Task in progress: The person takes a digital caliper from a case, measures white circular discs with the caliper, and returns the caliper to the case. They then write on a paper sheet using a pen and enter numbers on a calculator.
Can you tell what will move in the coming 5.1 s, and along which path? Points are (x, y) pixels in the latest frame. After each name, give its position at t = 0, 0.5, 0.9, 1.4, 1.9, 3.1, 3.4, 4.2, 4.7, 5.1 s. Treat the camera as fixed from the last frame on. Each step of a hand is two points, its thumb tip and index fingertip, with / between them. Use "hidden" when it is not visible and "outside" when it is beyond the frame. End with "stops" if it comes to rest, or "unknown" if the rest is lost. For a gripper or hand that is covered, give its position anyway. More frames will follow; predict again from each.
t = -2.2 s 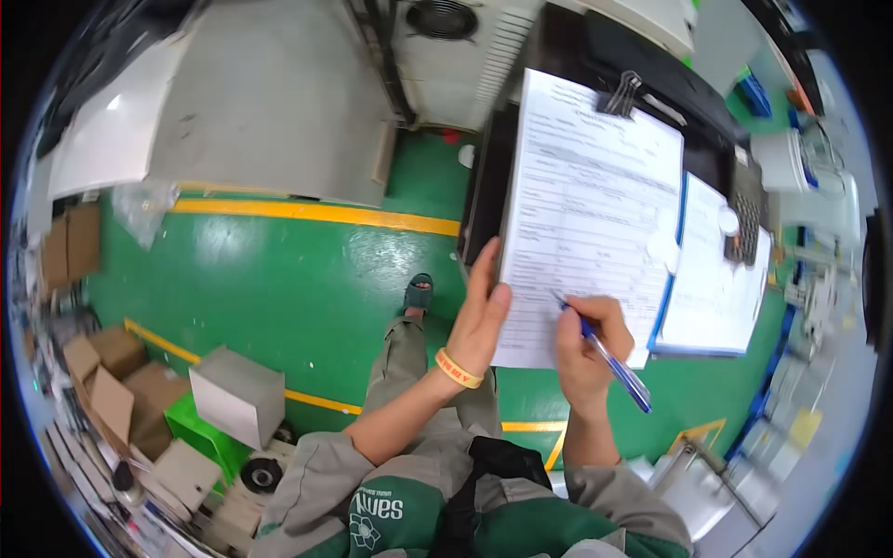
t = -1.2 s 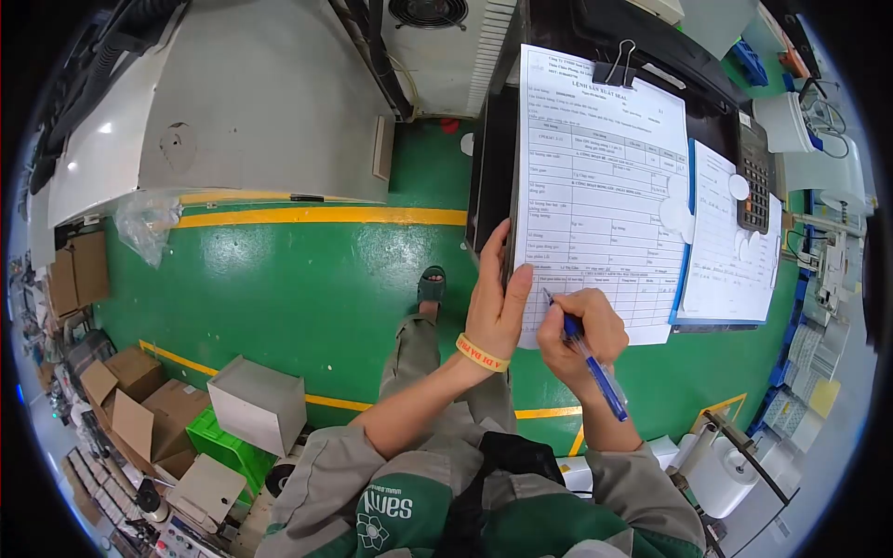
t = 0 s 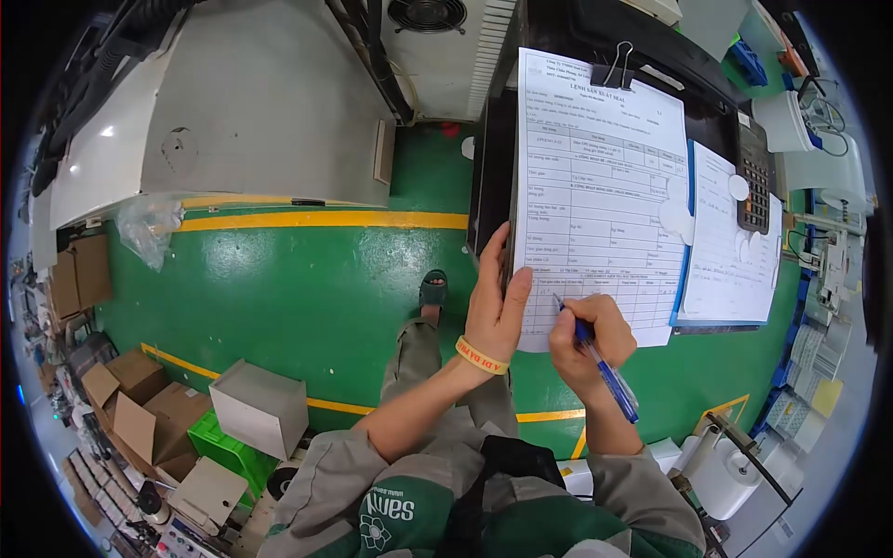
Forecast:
blue ballpoint pen: (599, 360) (600, 360) (599, 361) (506, 428) (632, 359) (615, 364) (617, 365) (714, 374) (725, 371) (705, 279)
left hand: (524, 271)/(503, 229) (526, 272)/(501, 227) (510, 264)/(493, 225) (438, 237)/(434, 219) (416, 301)/(410, 296) (421, 340)/(417, 337) (419, 335)/(416, 333) (415, 337)/(413, 337) (412, 328)/(411, 325) (364, 341)/(364, 335)
right hand: (562, 311)/(568, 306) (564, 311)/(570, 305) (566, 311)/(570, 306) (462, 400)/(471, 378) (592, 316)/(600, 309) (586, 311)/(590, 309) (586, 311)/(591, 309) (710, 329)/(723, 324) (716, 321)/(730, 304) (699, 244)/(705, 214)

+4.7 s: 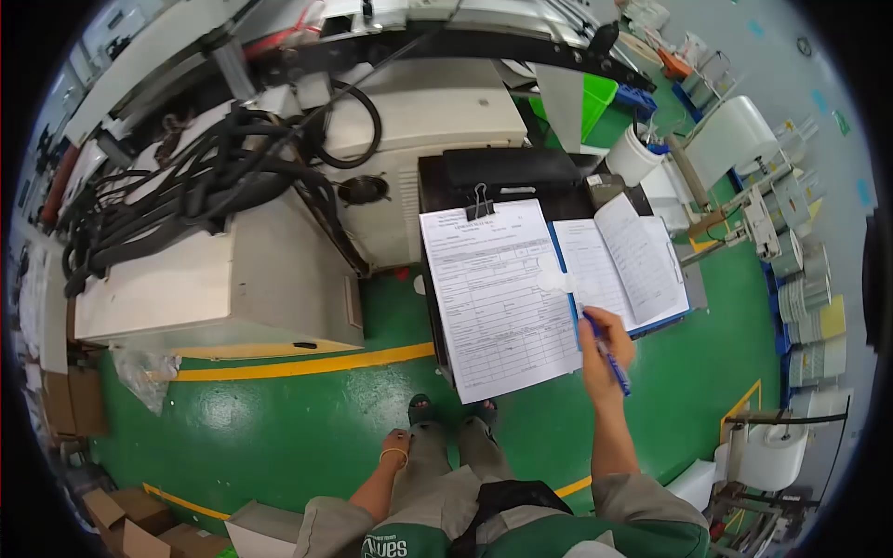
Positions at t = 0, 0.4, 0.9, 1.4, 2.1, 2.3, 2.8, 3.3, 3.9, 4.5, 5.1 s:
blue ballpoint pen: (604, 349) (565, 303) (534, 283) stops
black desk calculator: (608, 191) (608, 191) (608, 191) (608, 191) (608, 191) (608, 191) (608, 191) (608, 191) (621, 209) stops
left hand: (405, 433)/(404, 432) (367, 449)/(367, 446) (411, 497)/(402, 491) outside outside unknown
right hand: (582, 324)/(588, 309) (556, 287)/(547, 268) (533, 269)/(509, 246) outside (180, 545)/(187, 538) (206, 506)/(215, 500) (351, 508)/(356, 501) (548, 428)/(547, 414) (611, 242)/(616, 233) (602, 261)/(607, 235) (630, 294)/(636, 267)

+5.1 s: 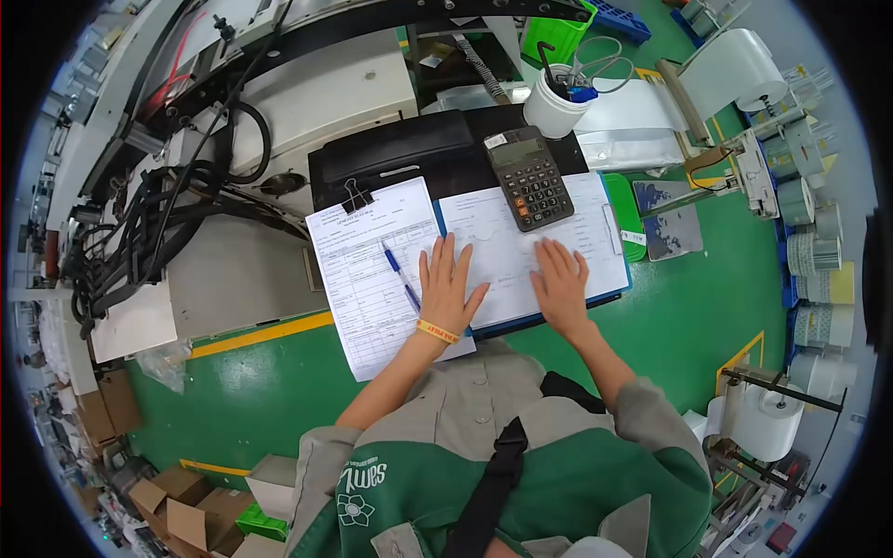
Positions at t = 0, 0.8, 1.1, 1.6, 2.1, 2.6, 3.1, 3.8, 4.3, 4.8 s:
left hand: (484, 287)/(467, 247) (484, 288)/(463, 256) (470, 277)/(445, 245) unknown
right hand: (534, 276)/(540, 245) (536, 245)/(532, 219) (537, 229)/(547, 195) (518, 235)/(559, 184) (536, 237)/(548, 208) (495, 229)/(534, 175) (544, 240)/(551, 216) (570, 212)/(566, 197) (557, 226)/(550, 209) (554, 231)/(549, 215)

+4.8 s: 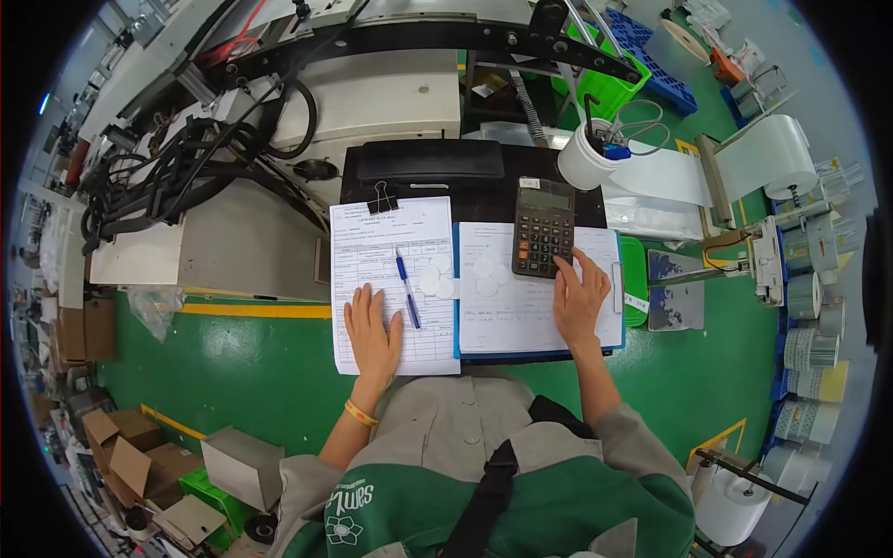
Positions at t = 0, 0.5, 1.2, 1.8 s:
right hand: (561, 276)/(560, 260) (573, 250)/(572, 233) (555, 279)/(551, 259) (564, 292)/(559, 271)

